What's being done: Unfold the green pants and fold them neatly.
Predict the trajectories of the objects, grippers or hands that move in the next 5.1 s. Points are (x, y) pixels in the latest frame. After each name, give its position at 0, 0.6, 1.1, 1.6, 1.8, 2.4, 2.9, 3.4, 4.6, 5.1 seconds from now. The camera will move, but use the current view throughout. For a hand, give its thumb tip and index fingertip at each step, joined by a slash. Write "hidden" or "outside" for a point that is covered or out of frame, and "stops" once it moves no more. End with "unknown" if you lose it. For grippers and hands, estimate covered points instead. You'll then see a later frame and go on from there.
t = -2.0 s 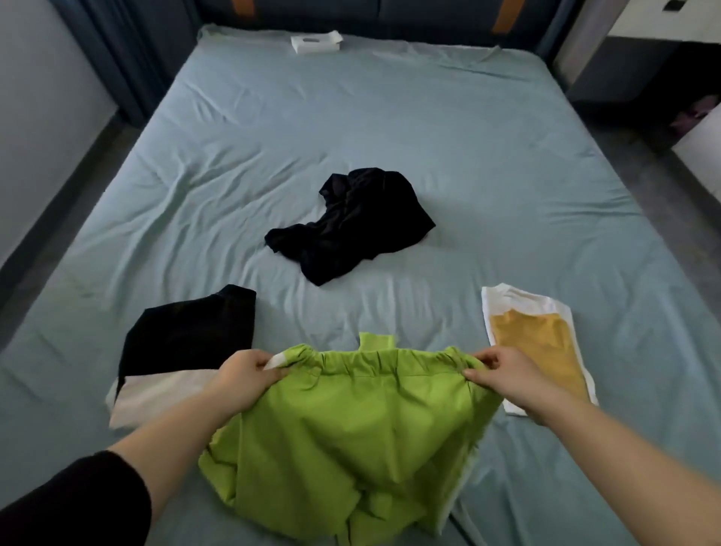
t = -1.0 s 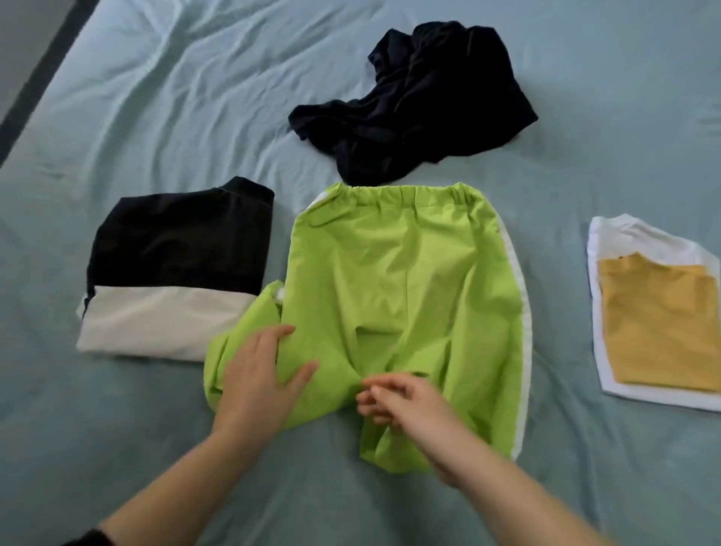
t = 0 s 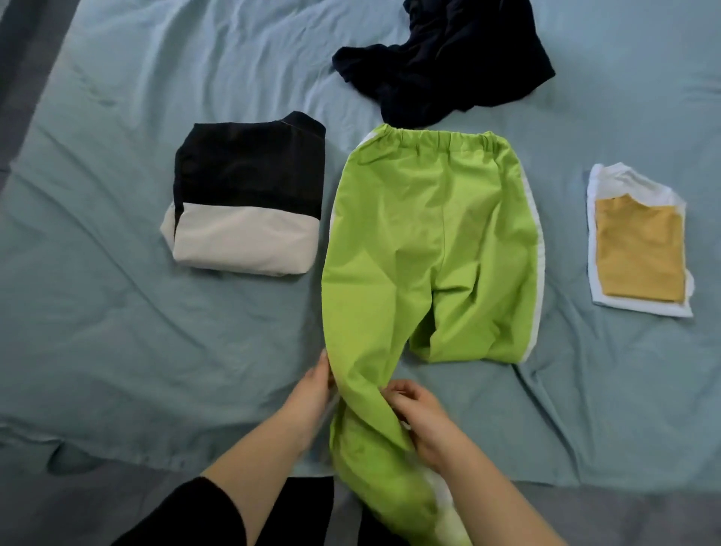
green pants with white side stripes: (417, 265) (406, 289) (406, 299) (401, 307) (408, 314) (414, 288) (411, 290) (443, 291) (446, 311) (431, 292)
left hand: (333, 353)/(348, 369) (332, 396)/(344, 400) (314, 408)/(317, 416) (304, 486)/(289, 477) (327, 405)/(329, 381) (347, 432)/(345, 360) (445, 364)/(422, 346) (479, 329)/(478, 337) (507, 482)/(502, 483) (458, 474)/(453, 477)
right hand: (376, 391)/(378, 394) (396, 400)/(397, 396) (412, 438)/(411, 451) (408, 486)/(418, 483) (389, 408)/(389, 398) (383, 435)/(385, 402) (509, 356)/(512, 353) (577, 312)/(555, 327) (559, 500)/(547, 491) (561, 482)/(575, 492)

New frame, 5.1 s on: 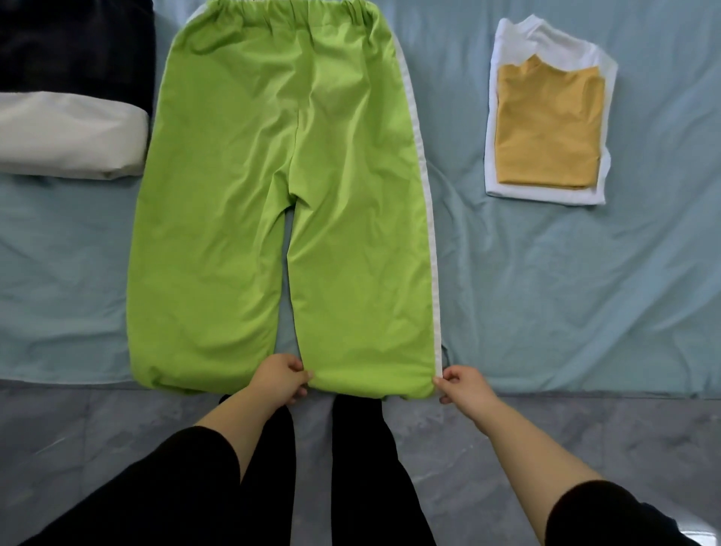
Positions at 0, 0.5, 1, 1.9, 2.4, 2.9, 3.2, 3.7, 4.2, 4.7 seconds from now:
green pants with white side stripes: (299, 194) (297, 196) (299, 195) (297, 194) (302, 199) (292, 193) (291, 197) (301, 194) (357, 225) (364, 224)
left hand: (313, 375)/(308, 378) (317, 301)/(314, 305) (168, 189)/(133, 186) (286, 175)/(270, 127) (260, 107)/(243, 66) (204, 241)/(182, 202) (155, 285)/(126, 270) (238, 314)/(239, 276) (372, 369)/(376, 334) (372, 347)/(363, 338)
right hand: (430, 381)/(440, 389) (435, 292)/(441, 299) (405, 179)/(424, 154) (304, 167)/(314, 130) (326, 115)/(340, 75) (287, 242)/(299, 202) (238, 247)/(241, 222) (201, 273)/(232, 273) (397, 298)/(403, 292) (425, 316)/(428, 318)

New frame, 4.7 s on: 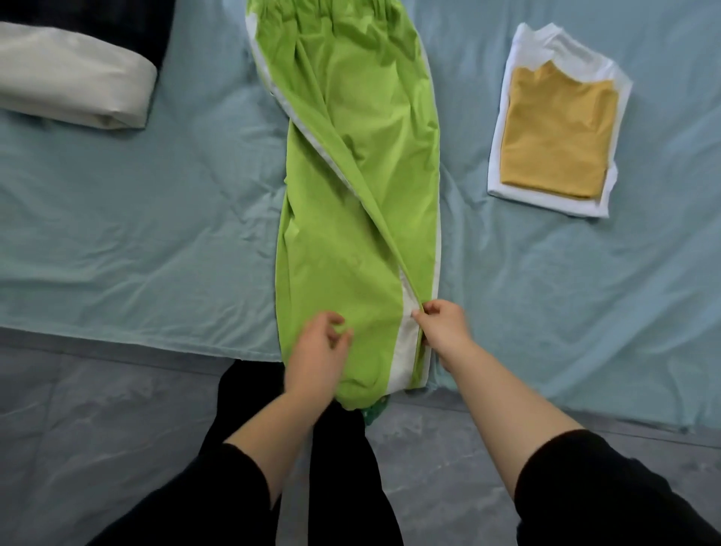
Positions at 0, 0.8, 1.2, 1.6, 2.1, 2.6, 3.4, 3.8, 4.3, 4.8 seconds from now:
green pants with white side stripes: (360, 208) (364, 213) (357, 198) (354, 188) (363, 188) (366, 147) (369, 159) (367, 169) (367, 169) (367, 146)
left hand: (351, 331)/(344, 321) (296, 217)/(295, 225) (293, 189)/(286, 190) (293, 168)/(293, 168) (323, 94)/(318, 103) outside (321, 235)/(332, 202) (308, 334)/(338, 272) (307, 326)/(348, 314) (324, 237)/(324, 226)
right hand: (412, 308)/(414, 311) (389, 219)/(395, 214) (396, 186)/(417, 177) (380, 77)/(373, 90) (416, 86)/(426, 91) (449, 17)/outside (404, 235)/(404, 204) (410, 301)/(403, 274) (424, 339)/(401, 302) (415, 276)/(403, 267)

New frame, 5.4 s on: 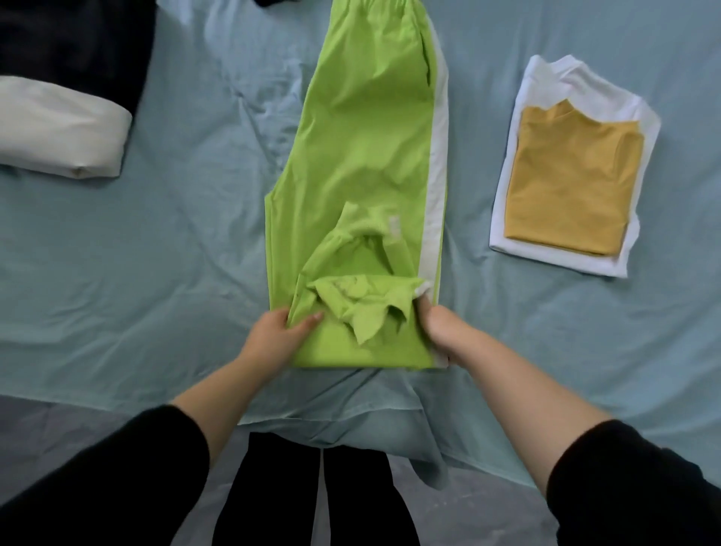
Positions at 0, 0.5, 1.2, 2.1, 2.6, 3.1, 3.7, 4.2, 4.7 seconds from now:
green pants with white side stripes: (358, 197) (357, 231) (359, 227) (363, 224) (365, 221) (359, 303) (358, 308) stops
left hand: (322, 314)/(312, 323) (351, 338)/(313, 292) (320, 272)/(318, 292) (417, 257)/(349, 203) (417, 258)/(356, 200) (281, 273)/(332, 300) (331, 313)/(327, 313) (354, 290)/(342, 240) (335, 376)/(308, 303)
right hand: (418, 281)/(415, 317) (400, 313)/(412, 328) (392, 265)/(412, 292) (401, 96)/(412, 104) (411, 121)/(401, 99) (442, 359)/(391, 338) (423, 233)/(410, 238) (371, 289)/(376, 250) (395, 356)/(395, 311)

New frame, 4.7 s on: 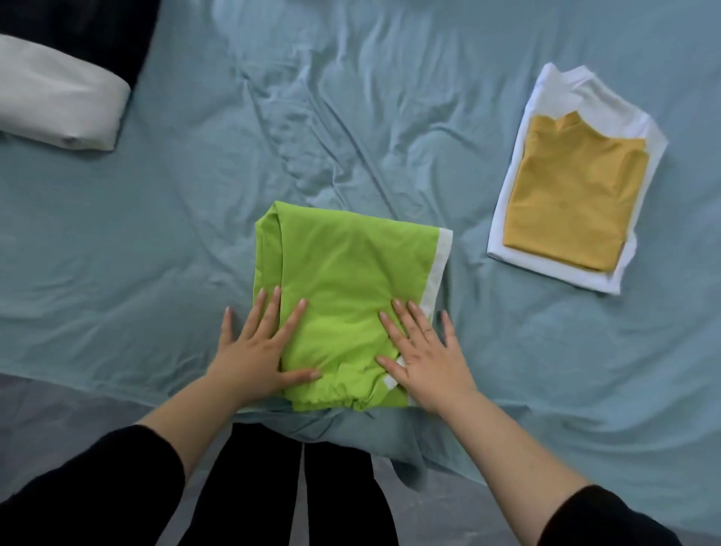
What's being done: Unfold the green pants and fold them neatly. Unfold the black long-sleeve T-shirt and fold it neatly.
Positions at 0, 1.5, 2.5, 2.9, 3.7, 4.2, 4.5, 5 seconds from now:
green pants with white side stripes: (347, 306) (80, 71) (38, 41) stops
left hand: (322, 372)/(300, 296) outside (289, 93)/(218, 87) (315, 73)/(211, 83) (283, 129)/(235, 91) (243, 192)/(261, 198) (210, 186)/(217, 156) outside
right hand: (384, 356)/(388, 311) (90, 78)/(83, 70) (311, 117)/(324, 83) (307, 8)/outside (314, 129)/(325, 146) (319, 227)/(348, 234) (445, 225)/(447, 210) outside/(711, 26)

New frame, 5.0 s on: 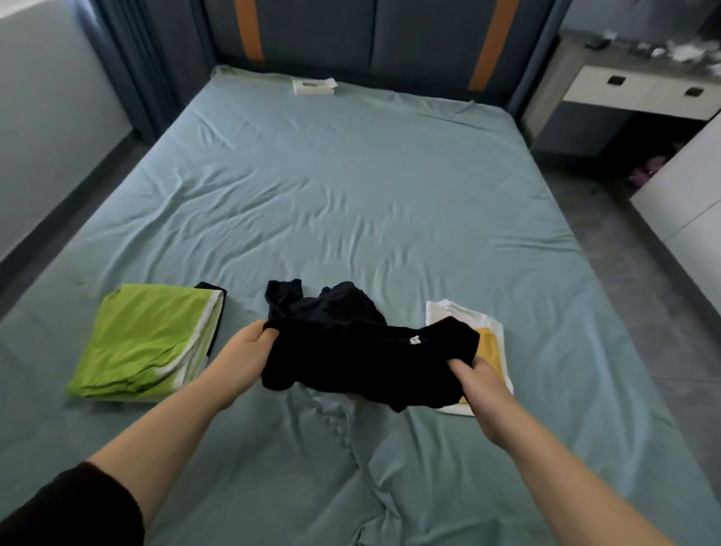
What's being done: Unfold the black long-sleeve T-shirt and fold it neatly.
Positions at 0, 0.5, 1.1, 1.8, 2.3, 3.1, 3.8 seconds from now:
black long-sleeve printed T-shirt: (360, 355) (328, 477) (314, 401) (312, 401) (319, 379) (321, 349) (312, 391)
left hand: (275, 325)/(294, 332) (237, 322)/(242, 341) (231, 328)/(232, 340) (250, 320)/(247, 318) (284, 305)/(272, 286) (317, 312)/(291, 285) (309, 436)/(294, 396)
right hand: (440, 352)/(434, 351) (469, 387)/(457, 390) (422, 351)/(426, 361) (393, 325)/(393, 322) (383, 302)/(390, 289) (344, 301)/(363, 284) (339, 420)/(359, 391)

